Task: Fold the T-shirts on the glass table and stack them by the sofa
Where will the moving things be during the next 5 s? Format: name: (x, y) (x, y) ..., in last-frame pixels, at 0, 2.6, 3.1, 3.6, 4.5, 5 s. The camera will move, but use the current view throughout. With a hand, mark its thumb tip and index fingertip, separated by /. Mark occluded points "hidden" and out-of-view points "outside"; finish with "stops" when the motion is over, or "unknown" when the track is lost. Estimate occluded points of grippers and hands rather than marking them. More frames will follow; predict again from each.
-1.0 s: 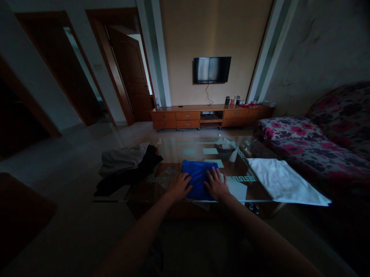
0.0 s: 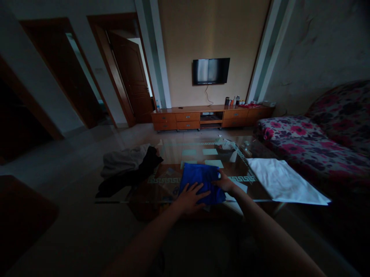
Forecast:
blue T-shirt: (202, 183) hidden (283, 178) stops
grey T-shirt: (124, 159) (124, 159) (124, 159) (124, 158) (186, 188) (215, 175)

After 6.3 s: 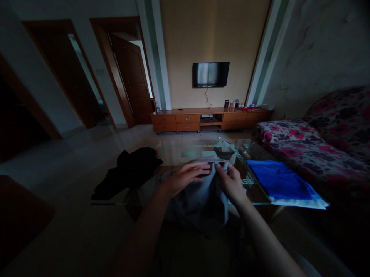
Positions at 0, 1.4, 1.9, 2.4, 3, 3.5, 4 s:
grey T-shirt: (198, 194) (205, 194) (203, 194) (205, 195) (201, 215) (199, 197) (201, 199)
right hand: (218, 164)/(216, 164) (236, 160)/(231, 162) (239, 163)/(236, 161) (246, 162)/(244, 161) (256, 165)/(258, 160) (275, 142)/(281, 144) (284, 148)/(277, 147)

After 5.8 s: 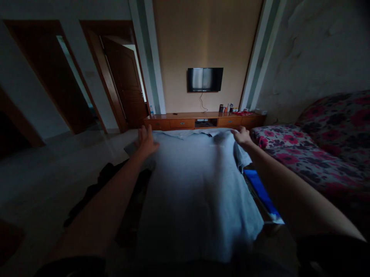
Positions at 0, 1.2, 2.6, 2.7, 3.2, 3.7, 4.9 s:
grey T-shirt: (195, 189) (198, 196) (199, 196) (199, 196) (198, 195) (199, 197) (200, 194)
left hand: (159, 143)/(153, 127) (172, 219)/(171, 203) (154, 182)/(150, 173) (153, 184)/(151, 173) (141, 183)/(138, 175) (165, 189)/(169, 178) (174, 168)/(176, 166)
right hand: (234, 136)/(238, 131) (218, 200)/(219, 189) (219, 196)/(220, 190) stops

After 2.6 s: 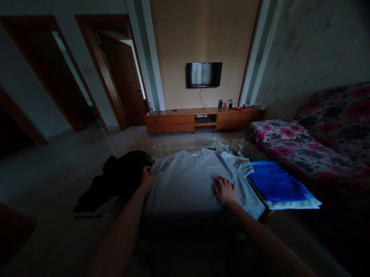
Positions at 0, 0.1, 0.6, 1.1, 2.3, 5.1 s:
left hand: (155, 175)/(151, 166) (154, 176)/(152, 166) (143, 175)/(140, 168) (165, 180)/(169, 171) (173, 161)/(176, 160) (174, 179)/(174, 171)
right hand: (216, 186)/(217, 181) (216, 186)/(217, 180) (216, 186)/(217, 181) (216, 186)/(217, 180) (216, 186)/(216, 180) (245, 167)/(245, 159)

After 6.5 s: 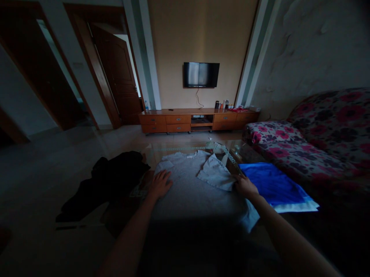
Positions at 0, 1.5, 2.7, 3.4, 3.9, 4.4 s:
grey T-shirt: (195, 192) (189, 195) (190, 195) (190, 194) (190, 192) (186, 191)
left hand: (171, 182)/(170, 173) (168, 168)/(166, 161) (160, 159)/(162, 157) (170, 162)/(169, 160) (168, 175)/(169, 171) (167, 181)/(166, 174)
right hand: (238, 184)/(234, 175) (210, 165)/(212, 158) (210, 164)/(212, 159) (210, 162)/(213, 156) (207, 174)/(207, 167) (204, 170)/(204, 170)

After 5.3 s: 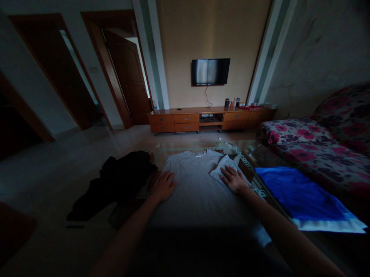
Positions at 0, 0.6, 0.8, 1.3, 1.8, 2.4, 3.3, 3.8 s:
grey T-shirt: (198, 195) (200, 194) (200, 193) (198, 190) stops
left hand: (175, 182)/(174, 175) (168, 198)/(165, 186) (169, 199)/(165, 186) (170, 184)/(167, 173) (170, 171)/(169, 164) (162, 183)/(162, 181) (141, 213)/(139, 214) (140, 204)/(139, 208)
right hand: (223, 177)/(223, 169) (235, 192)/(237, 182) (236, 196)/(239, 185) (228, 180)/(232, 172) (223, 169)/(226, 163) (239, 177)/(242, 171) unknown

